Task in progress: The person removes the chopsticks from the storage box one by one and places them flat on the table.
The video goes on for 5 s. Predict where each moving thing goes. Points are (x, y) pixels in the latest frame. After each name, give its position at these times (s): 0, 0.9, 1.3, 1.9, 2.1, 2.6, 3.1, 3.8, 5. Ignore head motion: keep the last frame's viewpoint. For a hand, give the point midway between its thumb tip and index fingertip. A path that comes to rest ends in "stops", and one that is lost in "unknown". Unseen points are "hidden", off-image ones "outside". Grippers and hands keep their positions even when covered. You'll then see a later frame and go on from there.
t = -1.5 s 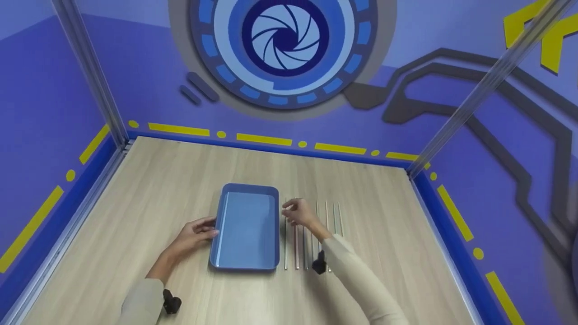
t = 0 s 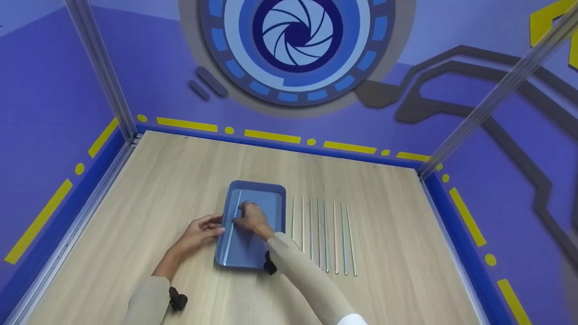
silver metal chopstick: (232, 227) (258, 232) (261, 229) (265, 226) (269, 226) (288, 225) (316, 226) (351, 237) (357, 241)
right hand: (241, 218) (254, 220) (257, 217) (264, 213) (268, 212) (288, 210) (317, 211) (353, 221) (359, 227)

